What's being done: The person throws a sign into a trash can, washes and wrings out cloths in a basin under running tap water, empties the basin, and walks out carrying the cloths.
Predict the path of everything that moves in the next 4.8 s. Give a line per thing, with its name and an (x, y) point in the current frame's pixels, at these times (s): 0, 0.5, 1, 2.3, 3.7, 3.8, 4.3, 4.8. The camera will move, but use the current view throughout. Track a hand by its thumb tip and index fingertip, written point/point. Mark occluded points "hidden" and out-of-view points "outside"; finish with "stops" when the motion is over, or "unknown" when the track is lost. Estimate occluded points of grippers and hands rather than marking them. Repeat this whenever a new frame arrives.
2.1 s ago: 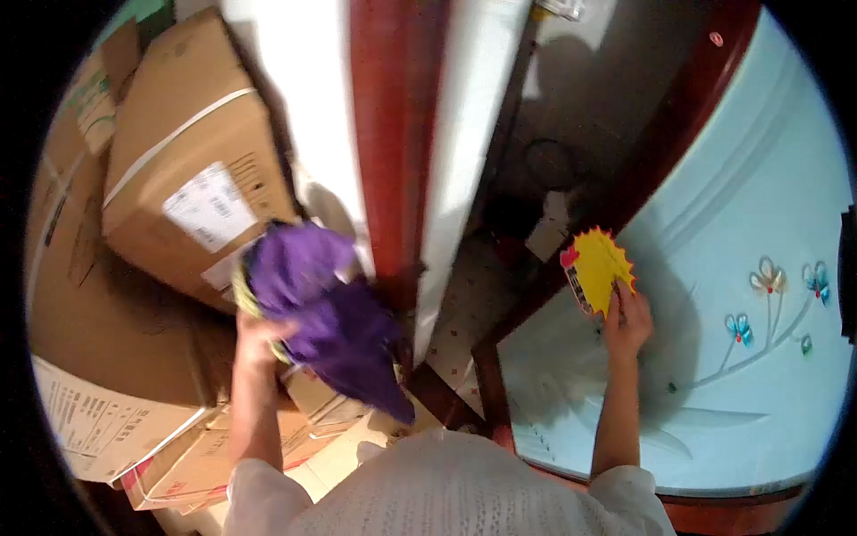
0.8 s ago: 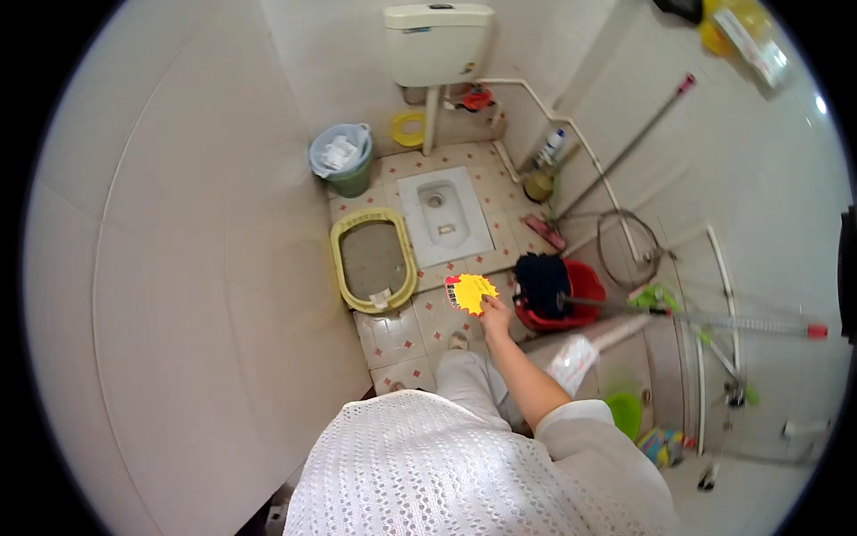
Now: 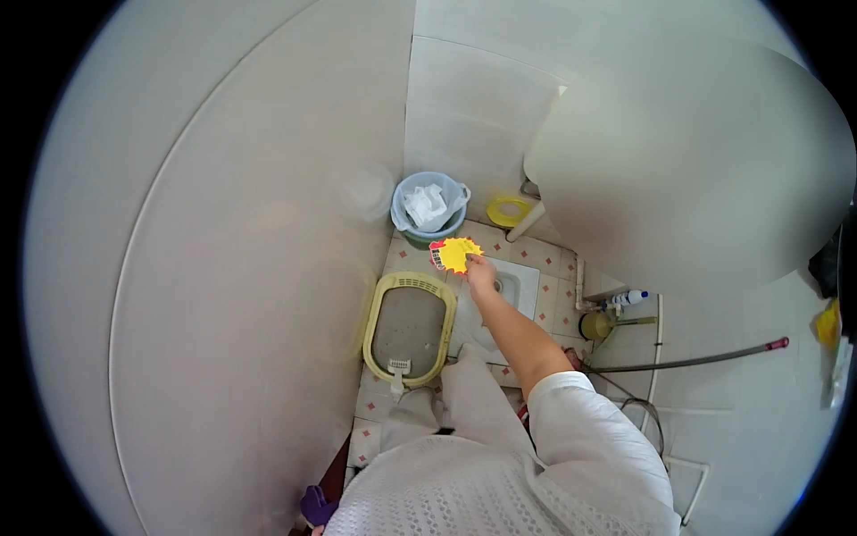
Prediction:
yellow starburst sign: (457, 253) (445, 232) (436, 214) stops
purple cloth: (317, 507) (383, 376) (468, 215) (500, 239) (524, 277) (526, 280) (530, 289) (588, 396)
olive green cloth: hidden hidden (445, 234) (525, 241) (550, 278) (553, 279) (557, 287) (639, 407)
black cloth: hidden (408, 343) (444, 205) (499, 234) (521, 272) (527, 275) (530, 284) (618, 382)
left hand: (302, 472)/(314, 451) (351, 365)/(367, 349) (462, 198)/(468, 199) (436, 171)/(444, 185) (424, 163)/(424, 168) (424, 165)/(421, 164) (424, 150)/(425, 163) (537, 186)/(570, 196)
right hand: (464, 260)/(464, 254) (434, 190)/(444, 178) (478, 219)/(475, 193) (542, 221)/(536, 218) (565, 258)/(559, 256) (567, 261)/(560, 259) (572, 269)/(564, 266) (661, 411)/(655, 397)

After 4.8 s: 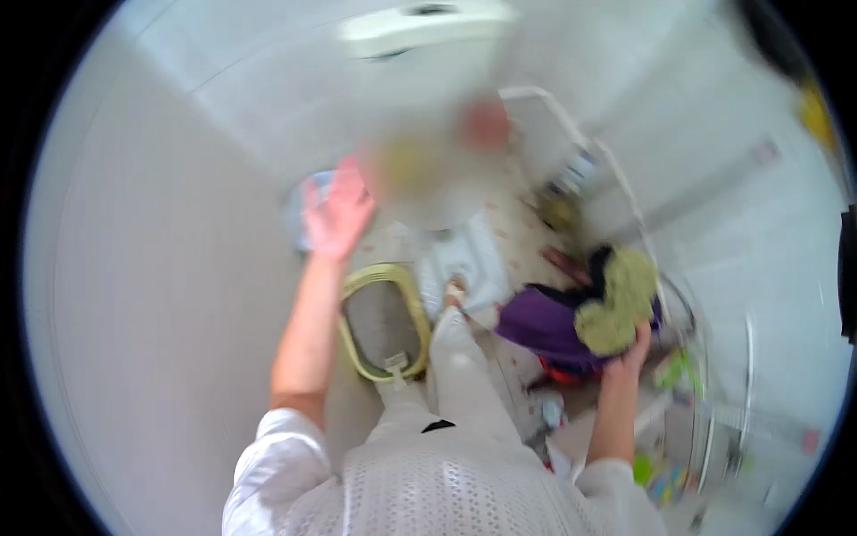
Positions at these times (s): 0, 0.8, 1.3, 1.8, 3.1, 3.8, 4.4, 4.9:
purple cloth: (546, 326) (709, 442) (632, 440) hidden (655, 438) (655, 424) (651, 396) (657, 397)
olive green cloth: (619, 300) (735, 438) (652, 440) hidden (658, 421) (658, 421) (655, 415) (652, 410)
black cloth: (578, 285) (692, 447) (653, 423) hidden (688, 430) stops
white tissue pack: hidden (604, 441) (610, 384) outside hidden hidden hidden hidden
left hand: (306, 182)/(345, 160) (597, 454)/(583, 441) (597, 404)/(590, 400) outside/(369, 21) (631, 449)/(616, 445) (687, 403)/(685, 405) (671, 409)/(665, 401) (676, 403)/(671, 402)
right hand: (637, 317)/(624, 296) (739, 456)/(741, 445) (658, 447)/(649, 446) (668, 422)/(664, 418) (759, 412)/(763, 406) (692, 418)/(693, 413) (677, 427)/(683, 421) (680, 418)/(675, 414)

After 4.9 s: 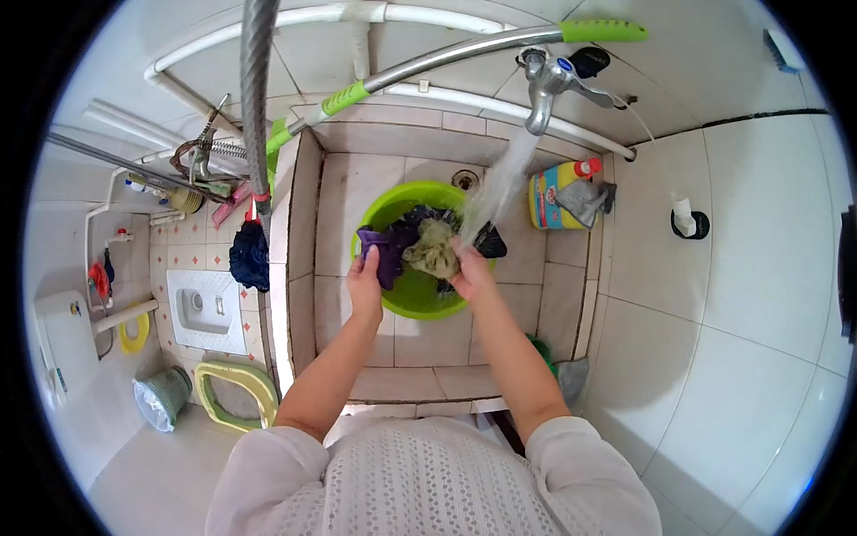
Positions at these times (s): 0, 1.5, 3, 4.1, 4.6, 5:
purple cloth: (384, 249) (421, 228) stops
olive green cloth: (434, 249) (445, 244) (448, 274) (388, 264) (403, 230) (403, 230)
black cloth: (487, 241) (487, 241) (487, 241) (406, 287) (416, 267) (431, 287)
left hand: (380, 251)/(384, 250) (417, 232)/(434, 240) (431, 247)/(442, 253) (390, 255)/(403, 259) (397, 249)/(407, 251) (418, 254)/(430, 255)
right hand: (453, 239)/(446, 236) (435, 256)/(445, 254) (459, 237)/(462, 236) (398, 283)/(408, 265) (411, 270)/(424, 260) (451, 246)/(446, 242)

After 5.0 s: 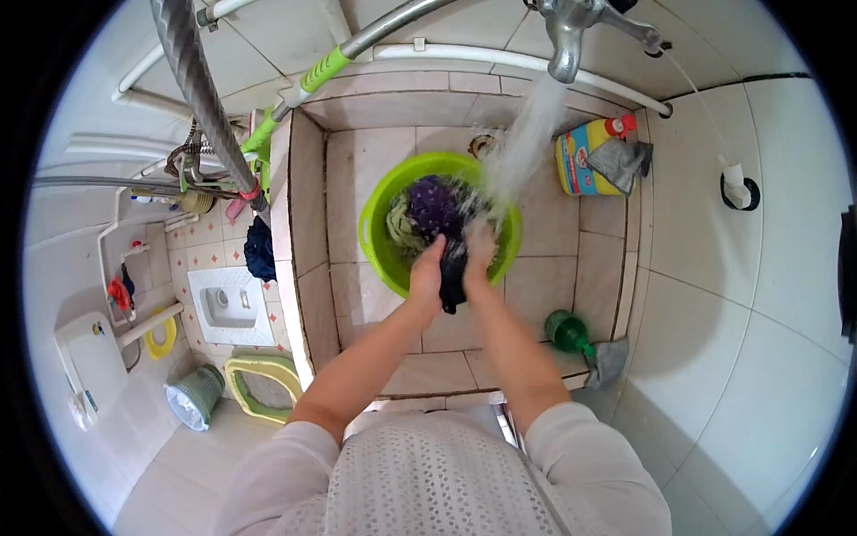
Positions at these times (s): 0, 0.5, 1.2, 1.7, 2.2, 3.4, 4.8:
purple cloth: (433, 204) (433, 204) (433, 204) (441, 213) hidden (433, 221) (410, 251)
black cloth: (453, 272) (411, 241) (421, 245) (404, 232) (423, 239) (389, 222) (389, 222)
left hand: (435, 235)/(449, 234) (419, 241)/(403, 232) (415, 226)/(438, 218) (395, 236)/(394, 225) (412, 221)/(421, 221) (423, 224)/(431, 234) (405, 218)/(425, 222)
right hand: (472, 222)/(467, 218) (448, 252)/(454, 233) (414, 264)/(414, 257) (424, 236)/(439, 225) (431, 241)/(437, 252) (420, 255)/(419, 249) (365, 283)/(376, 272)

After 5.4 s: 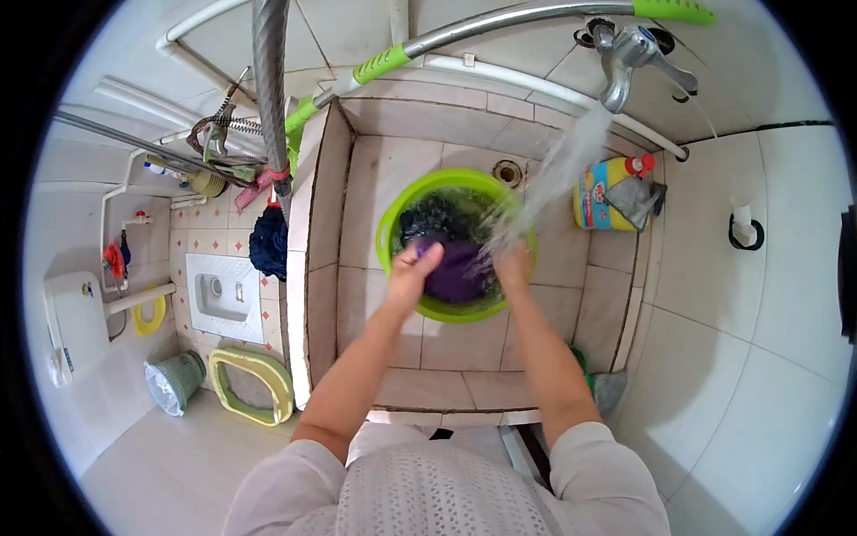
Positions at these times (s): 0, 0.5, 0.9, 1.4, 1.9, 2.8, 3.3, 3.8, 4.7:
purple cloth: (457, 271) (452, 245) (479, 271) (443, 277) (441, 268) (432, 226) stops
olive green cloth: hidden hidden (442, 239) (453, 222) (469, 225) (427, 246) (456, 236) stops
left hand: (437, 250)/(443, 247) (457, 262)/(450, 245) (408, 243)/(429, 231) (431, 260)/(427, 251) (456, 266)/(437, 231) (423, 232)/(444, 235) (441, 209)/(426, 209) (445, 242)/(453, 241) (443, 236)/(444, 229)
right hand: (499, 240)/(501, 235) (463, 247)/(480, 236) (399, 259)/(411, 259) (464, 219)/(478, 223) (479, 231)/(490, 227) (437, 237)/(440, 244) (480, 232)/(487, 230) (469, 209)/(479, 212) (462, 246)/(477, 243)

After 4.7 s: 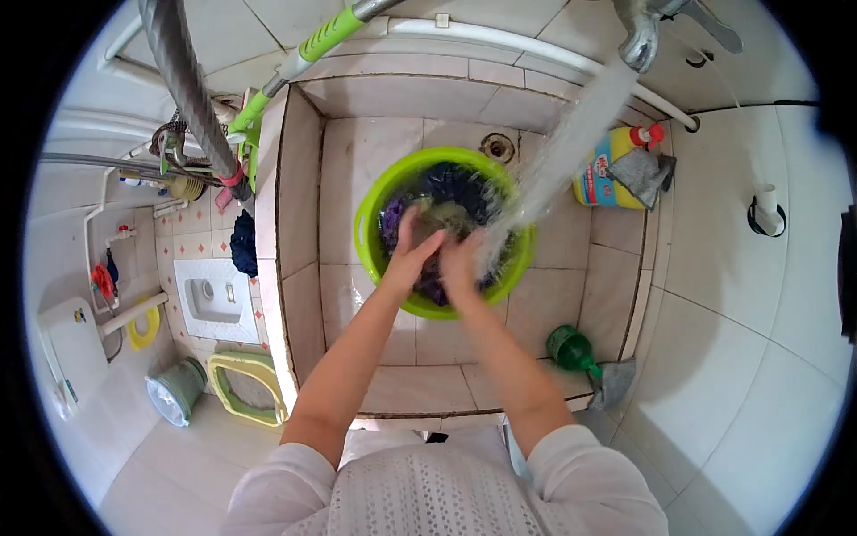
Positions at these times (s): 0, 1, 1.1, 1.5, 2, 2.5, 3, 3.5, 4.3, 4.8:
olive green cloth: (443, 224) (374, 327) (368, 337) stops
black cloth: (453, 185) (447, 227) (450, 213) (461, 219) (464, 286) (464, 253) (556, 316) (735, 419) (492, 313) (790, 118)
left hand: (427, 226)/(429, 216) (410, 331)/(409, 313) (445, 296)/(435, 251) (440, 254)/(441, 217) (417, 247)/(432, 240) (423, 255)/(415, 234) (369, 228)/(374, 214) (549, 302)/(559, 207) (404, 270)/(403, 257) unknown
right hand: (451, 233)/(468, 228) (476, 220)/(494, 206) (465, 225)/(488, 203) (448, 241)/(465, 224) (446, 217)/(451, 214) (477, 224)/(493, 201) (546, 288)/(547, 272) (526, 295)/(578, 196) (515, 266)/(522, 262) unknown

